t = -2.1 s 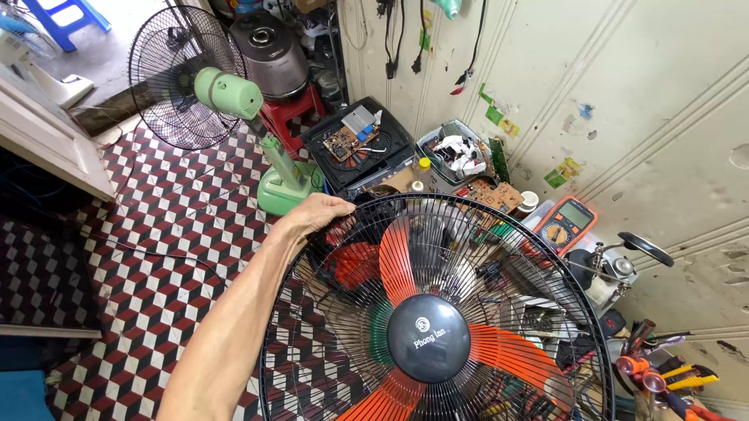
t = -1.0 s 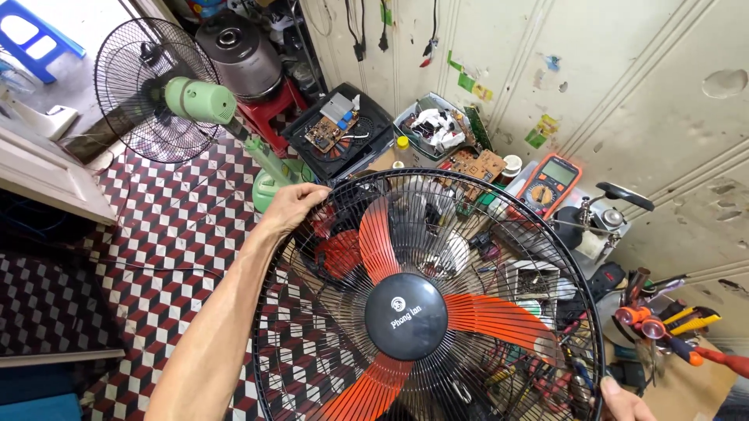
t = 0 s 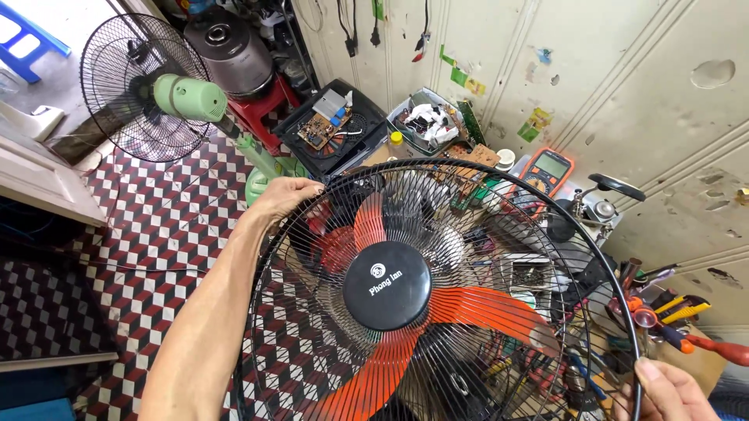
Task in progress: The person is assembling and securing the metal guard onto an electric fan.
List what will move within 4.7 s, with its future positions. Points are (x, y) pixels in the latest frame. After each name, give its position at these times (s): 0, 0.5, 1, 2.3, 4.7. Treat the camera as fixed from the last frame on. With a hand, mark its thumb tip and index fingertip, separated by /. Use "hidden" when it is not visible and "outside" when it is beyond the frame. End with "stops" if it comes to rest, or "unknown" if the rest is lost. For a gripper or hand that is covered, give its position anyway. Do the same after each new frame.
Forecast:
black wire front fan guard with round logo badge: (400, 295) (406, 286) (444, 236) (452, 186) (423, 293)
left hand: (321, 190)/(321, 189) (311, 185)/(319, 183) (267, 164)/(286, 159) (263, 174)/(269, 160) (327, 189)/(329, 195)
right hand: (647, 370)/(644, 372) (638, 349)/(628, 355) (642, 237)/(625, 249) (631, 167)/(613, 194) unknown

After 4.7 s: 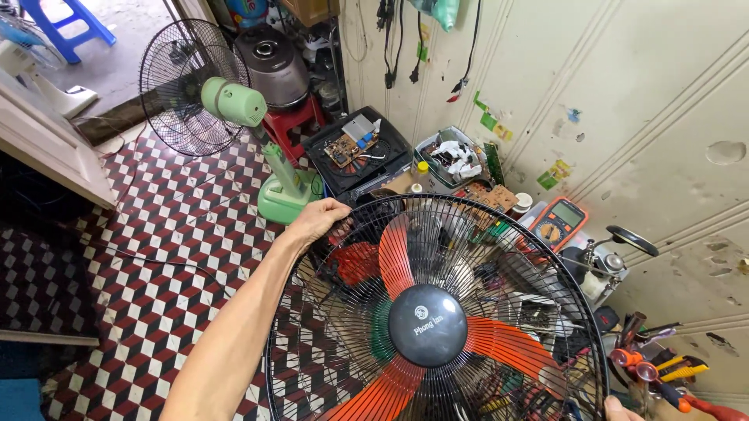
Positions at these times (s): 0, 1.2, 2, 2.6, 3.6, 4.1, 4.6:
black wire front fan guard with round logo badge: (428, 326) (416, 334) (430, 332) (441, 318) (450, 331) (418, 330) (438, 330)
left hand: (348, 209)/(350, 214) (344, 212)/(352, 211) (310, 232)/(321, 237) (256, 333)/(288, 333) outside/(303, 398) (252, 414)/(285, 384) outside

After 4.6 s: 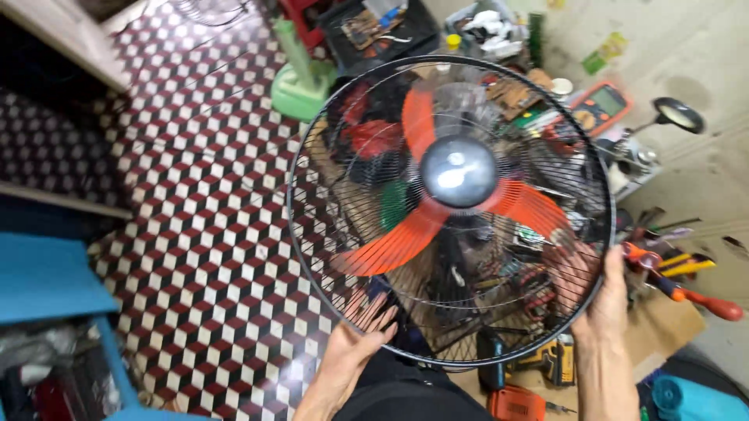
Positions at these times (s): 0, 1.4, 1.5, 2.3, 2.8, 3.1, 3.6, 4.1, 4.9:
black wire front fan guard with round logo badge: (456, 191) (465, 182) (467, 184) (464, 174) (457, 169) (440, 171) (435, 159) (432, 162) (466, 167)
left hand: (382, 335)/(371, 293) (435, 330)/(428, 295) (440, 328)/(447, 323) (322, 288)/(319, 256) (615, 152)/(630, 143) (615, 186)/(604, 182) (618, 201)/(584, 189) (607, 212)/(571, 200) (573, 310)/(571, 298)
right hand: (620, 246)/(573, 241) (565, 318)/(529, 298) (567, 316)/(534, 297) (572, 316)/(540, 295) (576, 309)/(560, 292) (564, 311)/(543, 299) (607, 259)/(576, 253) (597, 269)/(555, 261) (561, 326)/(525, 301)

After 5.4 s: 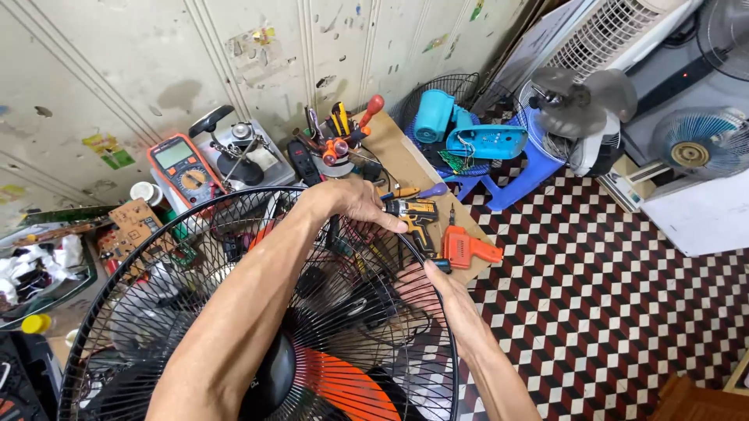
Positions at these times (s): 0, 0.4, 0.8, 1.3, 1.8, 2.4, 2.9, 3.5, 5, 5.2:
black wire front fan guard with round logo badge: (267, 360) (261, 361) (265, 347) (253, 358) (258, 376) (257, 373) (260, 379) (264, 322) (261, 355) (259, 345)
left hand: (400, 233)/(371, 223) (335, 195)/(334, 195) (240, 186)/(233, 204) (231, 184)/(227, 209) (247, 192)/(241, 200) (287, 317)/(255, 255) (427, 329)/(425, 294) (453, 281)/(432, 243) (458, 318)/(436, 273) (472, 410)/(461, 344)
right hand: (430, 261)/(403, 276) (438, 265)/(409, 280) (407, 223)/(396, 223) (267, 180)/(286, 210) (377, 228)/(370, 244) (449, 285)/(417, 294) (450, 289)/(423, 297) (469, 336)/(441, 335) (464, 403)/(431, 392) (471, 417)/(433, 406)

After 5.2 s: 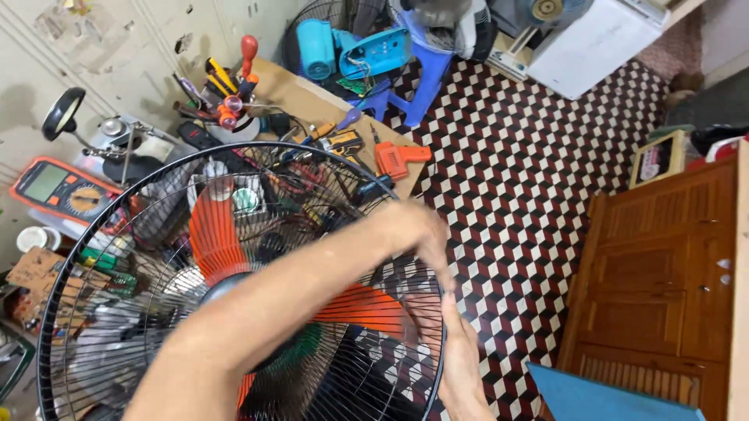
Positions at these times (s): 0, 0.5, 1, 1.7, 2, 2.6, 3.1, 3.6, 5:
black wire front fan guard with round logo badge: (240, 316) (237, 326) (239, 322) (245, 317) (249, 313) (247, 306) (239, 300) stops
left hand: (450, 286)/(425, 244) (444, 292)/(411, 263) (444, 283)/(424, 262) (445, 318)/(414, 282) (453, 317)/(421, 287) (332, 141)/(313, 140) (335, 140)/(311, 161) (287, 128)/(284, 131) (293, 132)/(292, 139)
right hand: (452, 295)/(419, 304) (451, 294)/(418, 302) (457, 312)/(426, 309) (446, 342)/(408, 338) (447, 338)/(417, 343) (377, 168)/(381, 179) (366, 161)/(362, 189) (359, 149)/(354, 178) (318, 137)/(326, 157)

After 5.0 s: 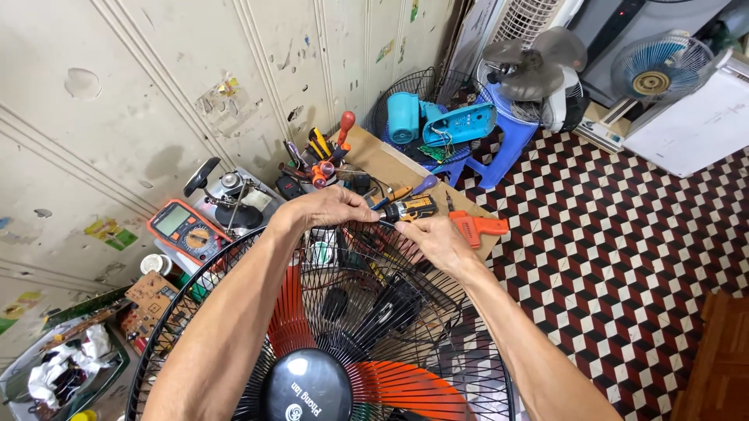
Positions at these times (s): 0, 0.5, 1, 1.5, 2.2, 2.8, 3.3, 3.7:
black wire front fan guard with round logo badge: (310, 384) (312, 383) (309, 387) (304, 388) (339, 352) (336, 371) (321, 387) (331, 376)
left hand: (375, 219)/(372, 222) (380, 214)/(380, 217) (374, 218)/(381, 216) (366, 211)/(368, 208) outside outside outside outside
right hand: (399, 227)/(403, 244) (404, 225)/(398, 228) (404, 230)/(391, 224) (428, 239)/(414, 238) (439, 239)/(433, 236) (432, 237)/(420, 249) (422, 234)/(409, 239) (439, 231)/(420, 240)

